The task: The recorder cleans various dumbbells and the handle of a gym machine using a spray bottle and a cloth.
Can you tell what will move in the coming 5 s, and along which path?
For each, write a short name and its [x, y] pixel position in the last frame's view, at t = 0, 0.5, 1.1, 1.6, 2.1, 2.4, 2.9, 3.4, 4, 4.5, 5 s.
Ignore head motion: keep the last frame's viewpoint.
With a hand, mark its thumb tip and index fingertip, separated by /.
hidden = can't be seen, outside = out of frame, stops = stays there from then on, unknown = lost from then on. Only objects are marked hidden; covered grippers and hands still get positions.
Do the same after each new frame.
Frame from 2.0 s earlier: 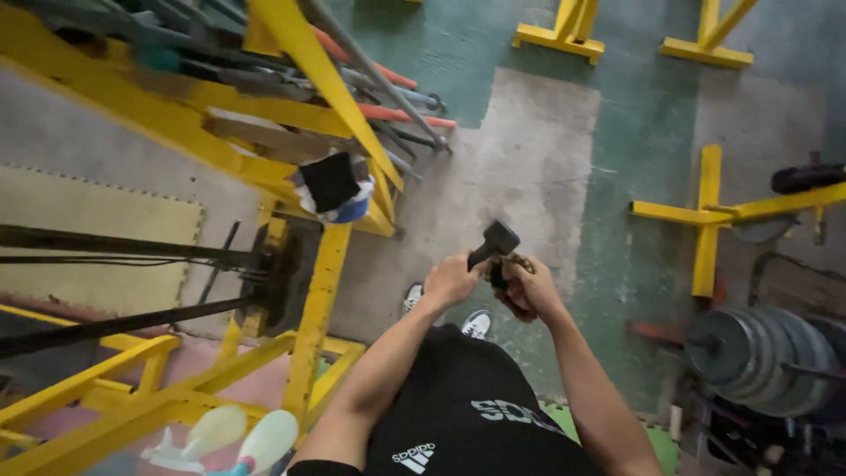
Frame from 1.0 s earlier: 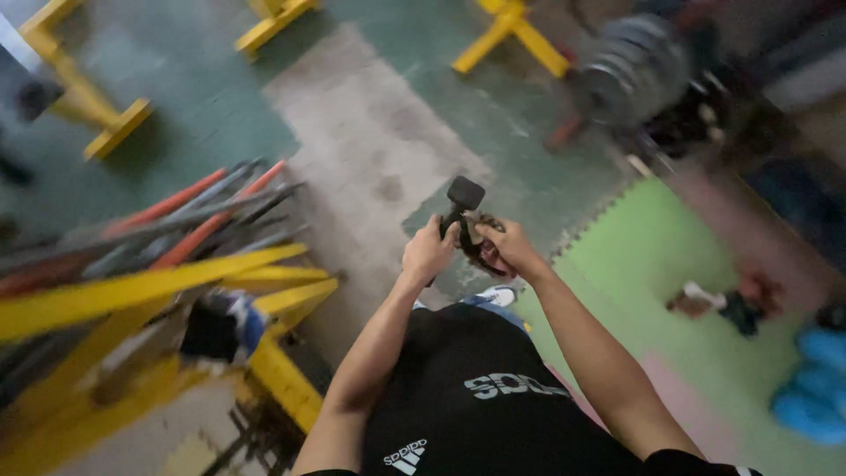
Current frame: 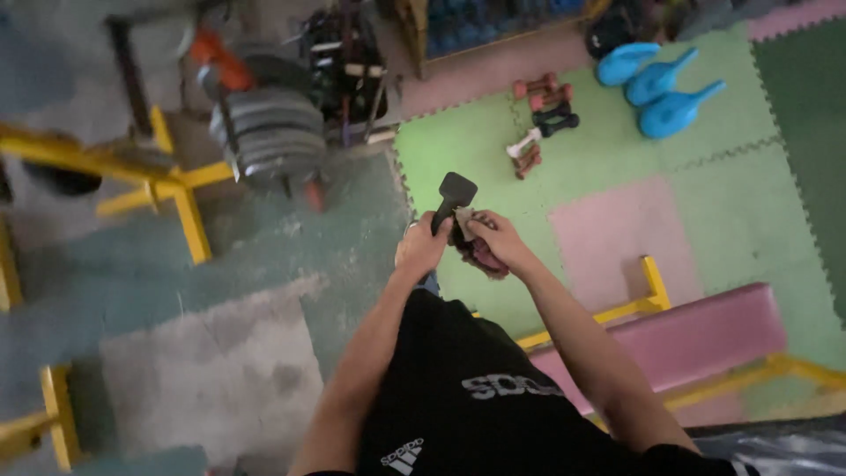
black dumbbell: [442, 219] [490, 144] [539, 68] [485, 4] outside outside outside outside stops
patterned cleaning cloth: [477, 245] [521, 180] [593, 85] [524, 47] outside outside outside outside outside [498, 9] outside
left hand: [450, 220]/[436, 217] [503, 131]/[490, 138] [552, 42]/[539, 61] outside outside outside outside outside outside/[464, 5] [490, 41]/[478, 64] [612, 32]/[600, 45]
right hand: [472, 223]/[469, 224] [525, 157]/[522, 163] [572, 59]/[565, 63] [490, 18]/[487, 19] outside outside outside outside outside [478, 14]/[480, 17] [601, 3]/[598, 1]

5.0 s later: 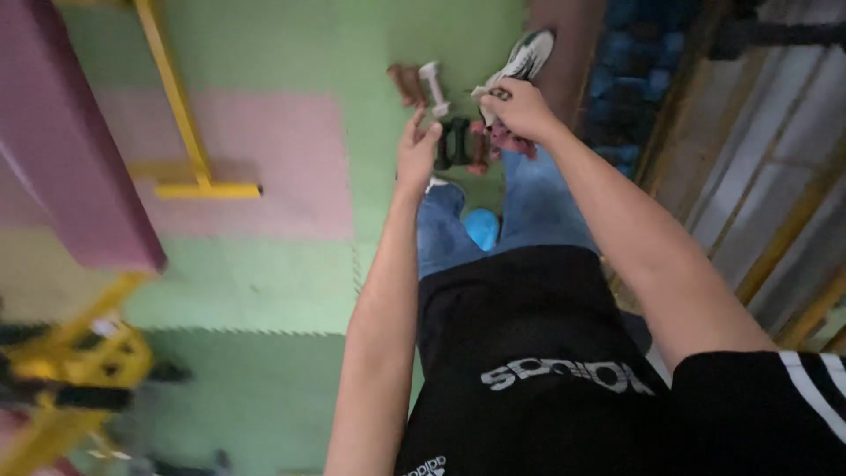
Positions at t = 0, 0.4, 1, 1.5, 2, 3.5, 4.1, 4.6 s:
patterned cleaning cloth: [502, 128] [562, 199] [553, 192] [540, 198] [553, 210] [594, 203] [598, 141] [539, 59]
coral pink dumbbell: [477, 148] [477, 148] [526, 197] [514, 206] [539, 225] [571, 207] [561, 160] [502, 91]
left hand: [435, 126]/[423, 109] [529, 216]/[525, 210] [533, 188]/[524, 188] [516, 204]/[510, 202] [544, 235]/[537, 224] [580, 209]/[565, 200] [573, 166]/[553, 151] [519, 98]/[494, 79]
right hand: [482, 99]/[490, 93] [564, 184]/[567, 189] [551, 185]/[552, 181] [539, 192]/[540, 187] [553, 201]/[552, 205] [579, 202]/[576, 193] [598, 137]/[594, 126] [543, 44]/[536, 39]

